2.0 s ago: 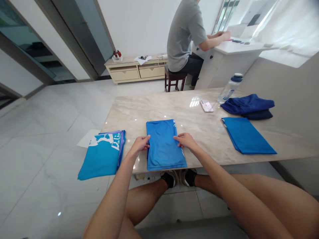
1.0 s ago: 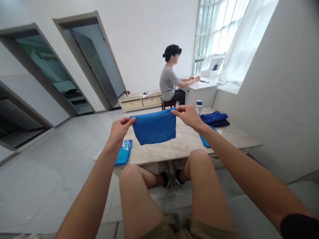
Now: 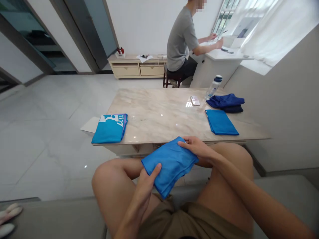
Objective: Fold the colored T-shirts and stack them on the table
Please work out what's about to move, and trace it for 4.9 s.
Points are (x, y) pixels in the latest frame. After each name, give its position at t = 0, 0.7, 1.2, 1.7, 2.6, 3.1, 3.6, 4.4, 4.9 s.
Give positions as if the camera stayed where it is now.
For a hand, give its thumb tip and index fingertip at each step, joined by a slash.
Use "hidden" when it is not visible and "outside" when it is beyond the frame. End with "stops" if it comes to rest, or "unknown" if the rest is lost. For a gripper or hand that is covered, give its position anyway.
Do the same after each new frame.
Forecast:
light blue folded T-shirt: (170, 165) (106, 135) (105, 128) stops
blue T-shirt with PEAK logo: (221, 122) (221, 122) (221, 122) (221, 122) (221, 122) (221, 122) (214, 117) (186, 127) (188, 130)
left hand: (160, 163)/(158, 158) (103, 136)/(105, 137) (109, 157)/(113, 159) (143, 146)/(146, 142) (187, 155)/(186, 144) unknown
right hand: (176, 143)/(176, 147) (110, 117)/(110, 117) (146, 118)/(144, 115) (216, 142)/(210, 141) (220, 161)/(217, 150) (214, 125)/(214, 125) (222, 105)/(222, 110) (221, 102)/(220, 105) (202, 124)/(201, 121)

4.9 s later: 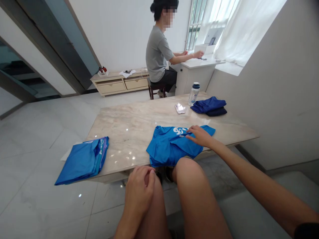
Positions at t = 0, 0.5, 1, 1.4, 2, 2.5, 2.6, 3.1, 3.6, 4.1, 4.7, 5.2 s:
blue T-shirt with PEAK logo: (175, 144) (178, 146) (182, 142) (182, 133) (208, 121) (200, 127) (191, 126) (154, 102) (154, 117) (151, 147) (156, 155) (158, 151)
left hand: (152, 170)/(155, 172) (154, 166)/(157, 168) (174, 155)/(172, 150) (179, 120)/(178, 120) (228, 144)/(208, 118) (142, 50)/(141, 87) (111, 13)/(118, 61) unknown
right hand: (188, 135)/(187, 132) (203, 139)/(200, 139) (211, 122)/(209, 123) (228, 68)/(228, 69) outside unknown

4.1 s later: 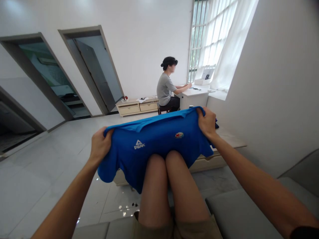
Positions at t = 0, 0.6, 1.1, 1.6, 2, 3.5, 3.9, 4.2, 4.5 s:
blue T-shirt with PEAK logo: (157, 141) (160, 150) stops
left hand: (111, 127)/(112, 132) (125, 149)/(124, 154) (139, 139)/(138, 144) (142, 139)/(140, 139) (151, 142)/(150, 138) (133, 153)/(130, 156) (135, 147)/(133, 149) (132, 149)/(129, 151) (136, 143)/(133, 144)
right hand: (199, 105)/(196, 108) (194, 134)/(193, 137) (174, 131)/(177, 133) (174, 130)/(174, 130) (167, 140)/(168, 136) (187, 139)/(189, 140) (188, 135)/(189, 136) (192, 140)/(193, 141) (185, 136)/(187, 135)

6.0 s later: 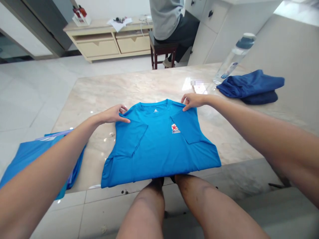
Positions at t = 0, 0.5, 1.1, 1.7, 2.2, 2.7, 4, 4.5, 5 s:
blue T-shirt with PEAK logo: (159, 145) (157, 140) (157, 147) (157, 146) (154, 153) (170, 169) (153, 161) (139, 168) (133, 166)
left hand: (131, 121)/(128, 112) (127, 97)/(122, 96) (101, 127)/(101, 128) (105, 163)/(112, 162) (105, 190)/(108, 185) (160, 173)/(161, 170) (202, 180)/(196, 185) (140, 190)/(136, 189) (102, 184)/(109, 190)
right hand: (182, 112)/(181, 104) (178, 87)/(179, 83) (203, 110)/(199, 112) (203, 151)/(196, 150) (207, 172)/(202, 170) (227, 117)/(219, 119) (197, 126)/(201, 129) (147, 117)/(147, 125) (117, 120)/(121, 130)

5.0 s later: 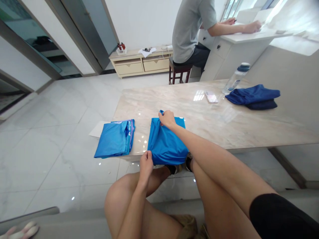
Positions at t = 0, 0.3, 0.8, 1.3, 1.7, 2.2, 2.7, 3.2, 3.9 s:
left hand: (149, 149)/(152, 155) (152, 146)/(148, 144) (151, 139)/(151, 138) (156, 147)/(152, 145) (152, 146)/(152, 145) (156, 136)/(151, 134) (165, 134)/(165, 127) (152, 132)/(150, 126) (158, 129)/(155, 134)
right hand: (158, 113)/(158, 120) (170, 115)/(168, 116) (179, 117)/(178, 117) (178, 130)/(179, 131) (189, 133)/(189, 135) (185, 128)/(185, 129) (175, 124)/(170, 118) (180, 125)/(179, 118) (175, 130)/(181, 132)

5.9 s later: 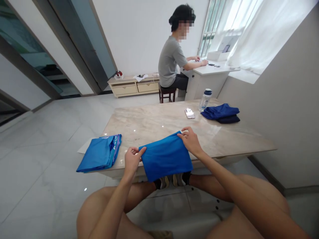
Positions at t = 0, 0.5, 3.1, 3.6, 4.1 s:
blue T-shirt with PEAK logo: (166, 157) (168, 145) (100, 156) (102, 154) (102, 154)
left hand: (146, 147)/(138, 150) (166, 152)/(165, 143) (117, 145)/(113, 138) (101, 177)/(103, 175) (103, 191)/(104, 184)
right hand: (179, 133)/(181, 130) (169, 147)/(167, 138) unknown

